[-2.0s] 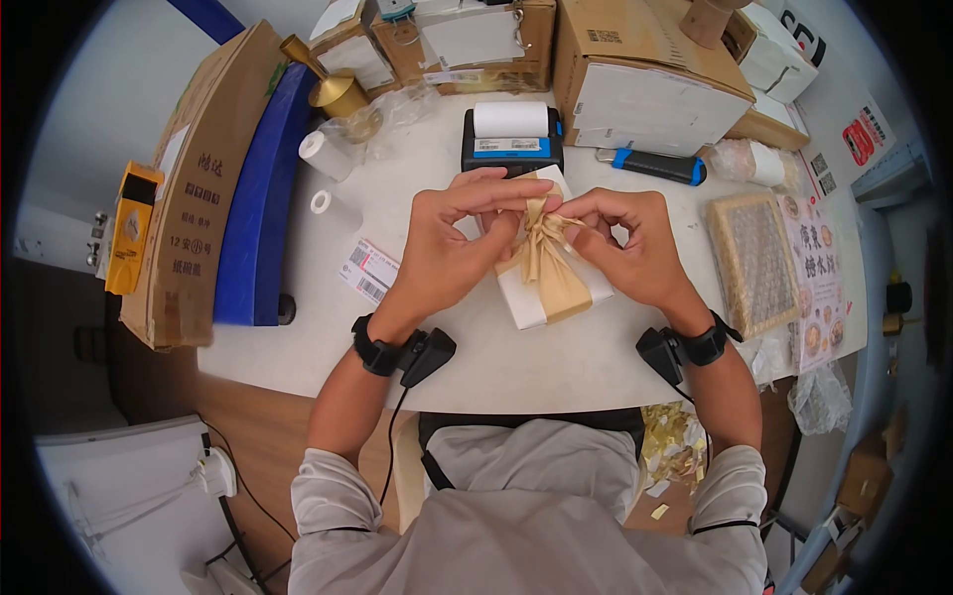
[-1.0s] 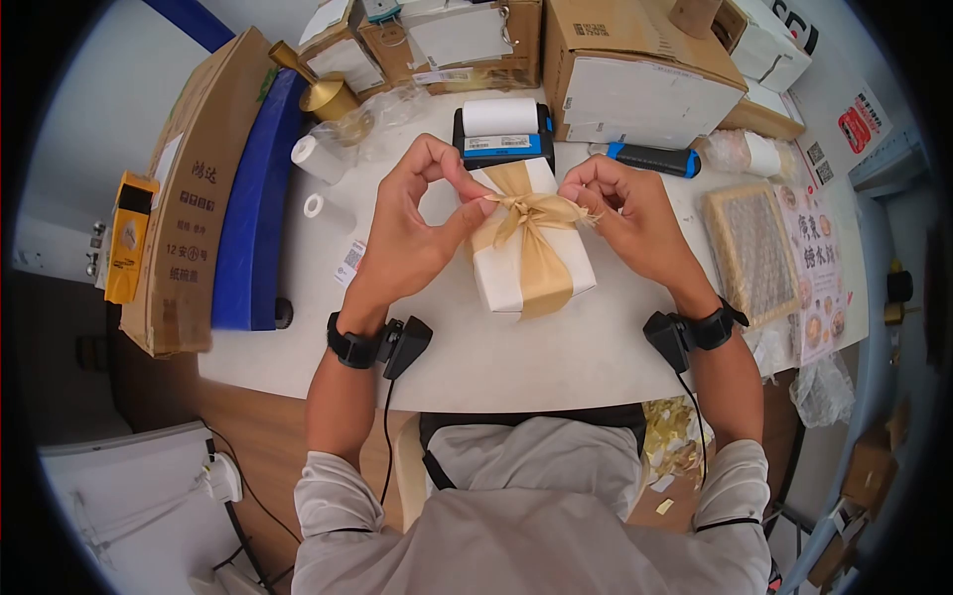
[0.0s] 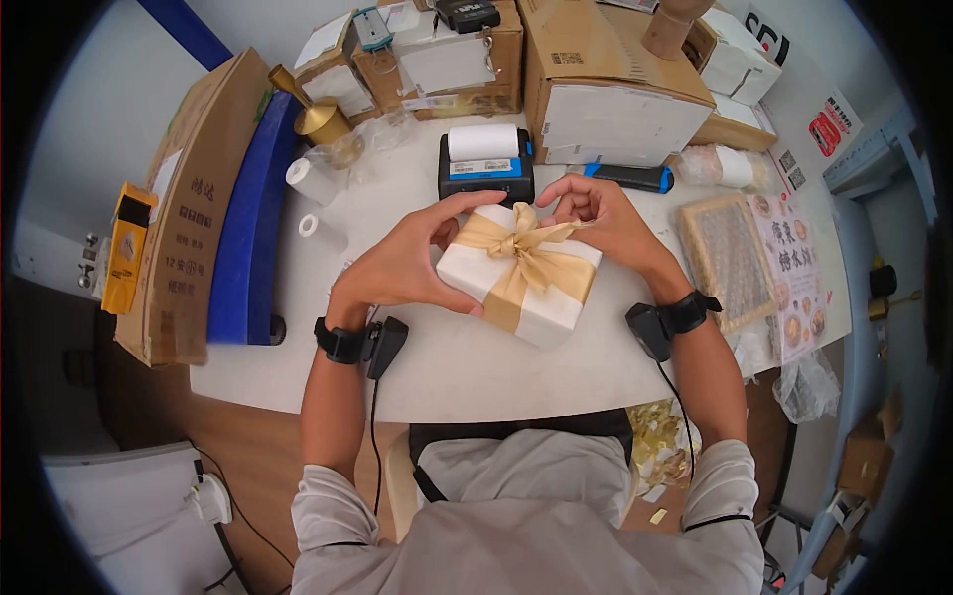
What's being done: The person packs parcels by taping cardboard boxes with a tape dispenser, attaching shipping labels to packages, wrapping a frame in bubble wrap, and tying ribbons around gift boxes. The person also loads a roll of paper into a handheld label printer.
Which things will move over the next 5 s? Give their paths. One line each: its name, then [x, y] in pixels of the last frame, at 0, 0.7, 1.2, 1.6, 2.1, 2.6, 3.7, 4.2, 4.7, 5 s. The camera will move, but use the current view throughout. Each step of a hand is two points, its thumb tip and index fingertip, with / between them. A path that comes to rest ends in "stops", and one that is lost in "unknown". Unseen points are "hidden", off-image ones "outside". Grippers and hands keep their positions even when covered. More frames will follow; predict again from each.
white gift box with gold ribbon: [520, 272] [507, 191] [498, 198] [497, 197] [493, 198] [495, 194] [500, 180] [521, 185] [549, 207] [560, 214]
left hand: [484, 315]/[501, 201] [476, 230]/[449, 147] [478, 220]/[452, 157] [479, 222]/[451, 157] [439, 204]/[436, 146] [443, 203]/[436, 146] [466, 236]/[427, 121] [506, 261]/[463, 144] [515, 280]/[477, 148] [497, 239]/[496, 172]
right hand: [550, 229]/[540, 202] [566, 207]/[553, 142] [594, 210]/[543, 170] [579, 223]/[545, 166] [580, 223]/[543, 179] [584, 216]/[545, 184] [604, 180]/[545, 174] [617, 161]/[555, 168] [630, 156]/[578, 157] [637, 162]/[583, 162]

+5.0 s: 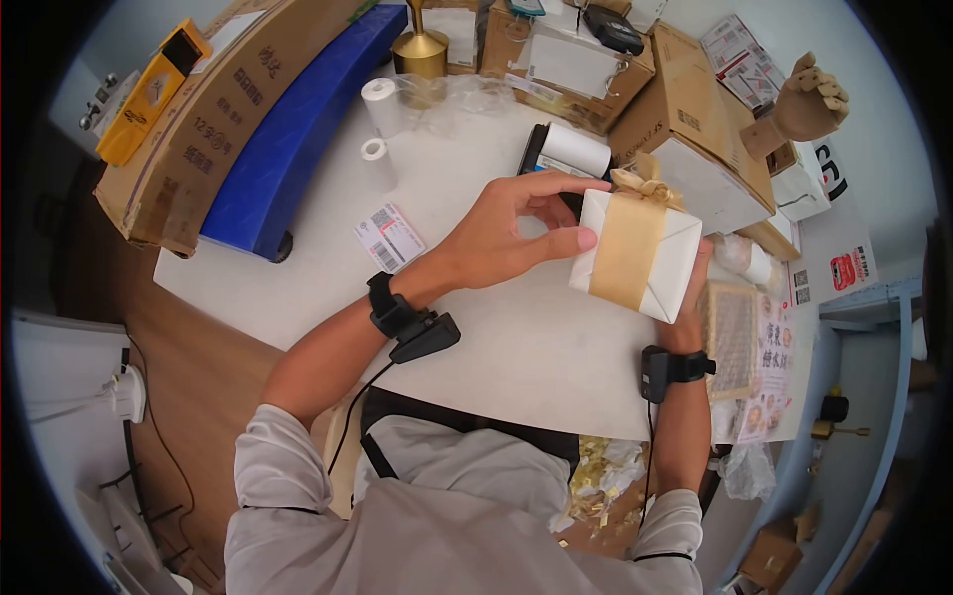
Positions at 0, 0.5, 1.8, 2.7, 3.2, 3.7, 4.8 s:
white gift box with gold ribbon: [634, 250] [627, 260] [624, 261] [632, 247] [641, 224] [601, 180] [598, 219]
left hand: [590, 250]/[603, 188] [588, 250]/[601, 200] [570, 208]/[592, 201] [591, 260]/[599, 184] [586, 243]/[586, 155] [526, 140]/[561, 150] [540, 147]/[556, 159]
right hand: [697, 230]/[649, 209] [695, 230]/[645, 208] [697, 233]/[651, 210] [704, 237]/[662, 205] [712, 235]/[677, 195] [702, 243]/[667, 187] [644, 264]/[654, 198]

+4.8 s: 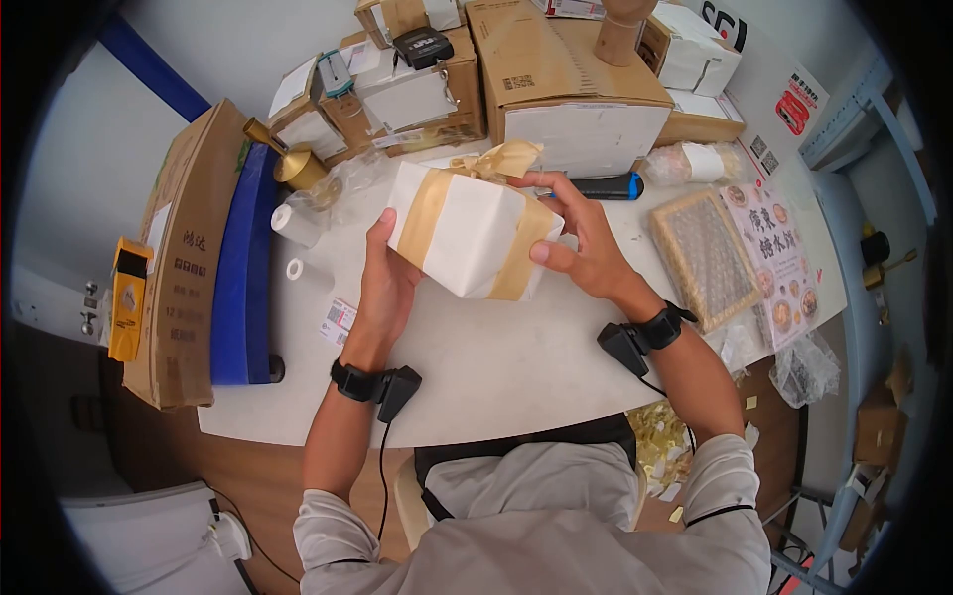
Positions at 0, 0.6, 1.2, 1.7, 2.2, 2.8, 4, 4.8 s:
white gift box with gold ribbon: [474, 231] [470, 231] [464, 234] [473, 220] [476, 222] [475, 225] outside outside
left hand: [385, 206]/[427, 196] [384, 207]/[422, 199] [383, 215]/[419, 201] [401, 218]/[388, 170] [454, 285]/[403, 165] unknown
right hand: [526, 249]/[518, 178] [524, 258]/[516, 183] [518, 266]/[513, 187] [515, 265]/[522, 180] [520, 246]/[504, 186] [554, 238]/[504, 190] [465, 8]/outside [503, 48]/[497, 17]

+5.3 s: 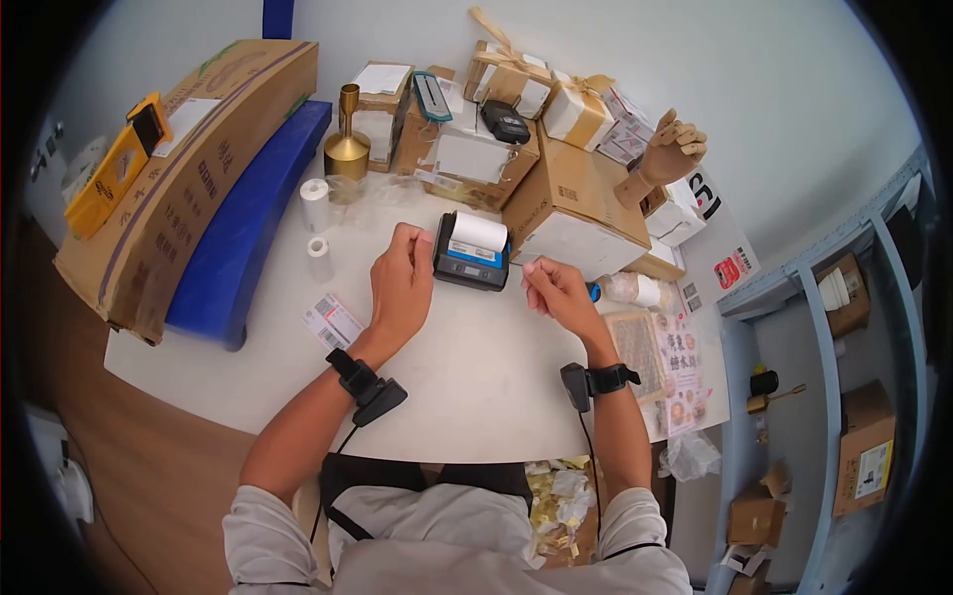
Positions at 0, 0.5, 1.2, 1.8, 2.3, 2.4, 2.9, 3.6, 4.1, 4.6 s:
left hand: [430, 240]/[427, 250] [422, 261]/[420, 248] stops
right hand: [529, 264]/[527, 288] [528, 277]/[520, 291] [520, 284]/[513, 292] stops

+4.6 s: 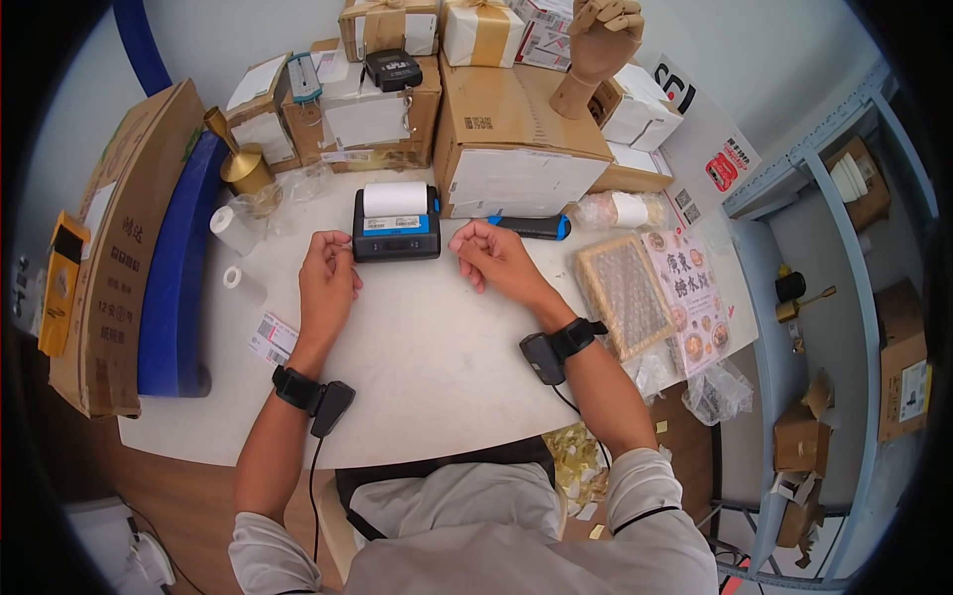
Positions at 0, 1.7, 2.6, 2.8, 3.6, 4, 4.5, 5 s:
yellow and black tape dispenser: [63, 284] [63, 284] [63, 284] [63, 284] [63, 284] [63, 284] [58, 268] [337, 237]
left hand: [346, 248]/[348, 242] [344, 247]/[348, 241] [348, 249]/[348, 241] [348, 250]/[348, 242] [336, 241]/[326, 229] [65, 252]/[35, 244] [63, 297]/[42, 302] [306, 292]/[296, 263]
right hand: [454, 245]/[454, 252] [457, 247]/[453, 251] [456, 242]/[454, 249] [456, 242]/[454, 248] [461, 240]/[458, 245] [460, 241]/[457, 247] [459, 244]/[455, 248] [481, 235]/[475, 225]

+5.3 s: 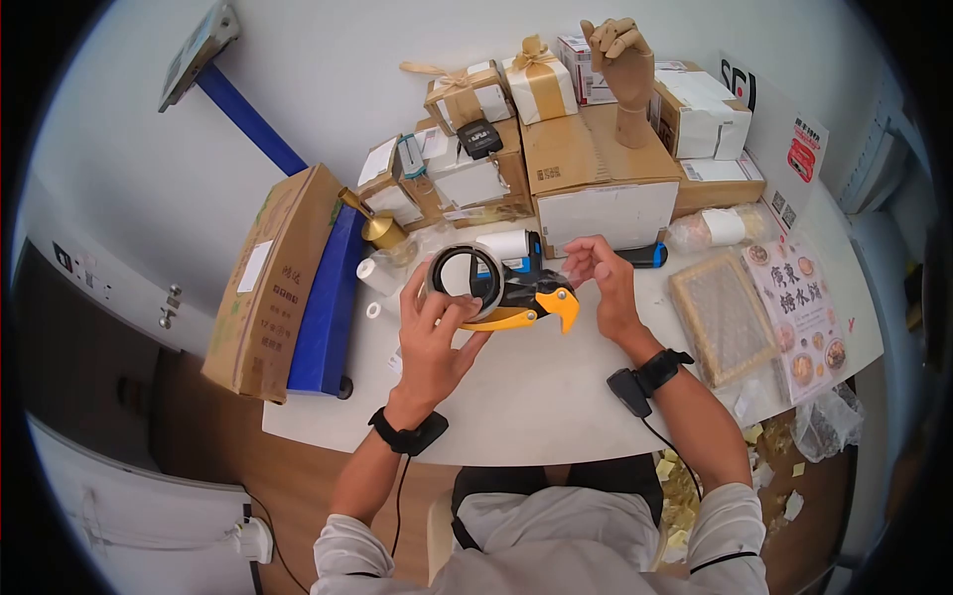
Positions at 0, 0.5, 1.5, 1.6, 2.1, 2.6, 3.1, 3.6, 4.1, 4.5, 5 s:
yellow and black tape dispenser: [503, 292] [532, 284] [538, 307] [532, 310] [521, 320] [515, 325] [508, 332] [521, 323] [502, 333] [509, 327] [510, 329]
left hand: [484, 328]/[474, 308] [522, 322]/[514, 300] [488, 301]/[493, 288] [486, 300]/[493, 291] [477, 302]/[482, 301] [473, 303]/[475, 301] [447, 313]/[448, 318] [415, 316]/[420, 320] [445, 325]/[445, 325] [434, 303]/[439, 303] [419, 294]/[431, 297]
right hand: [589, 266]/[568, 251] [530, 320]/[532, 281] [528, 336]/[526, 271] [527, 338]/[525, 273] [529, 344]/[523, 279] [525, 347]/[519, 284] [511, 367]/[503, 302] [512, 365]/[514, 298] [507, 365]/[509, 301] [509, 364]/[503, 280] [516, 365]/[505, 282]

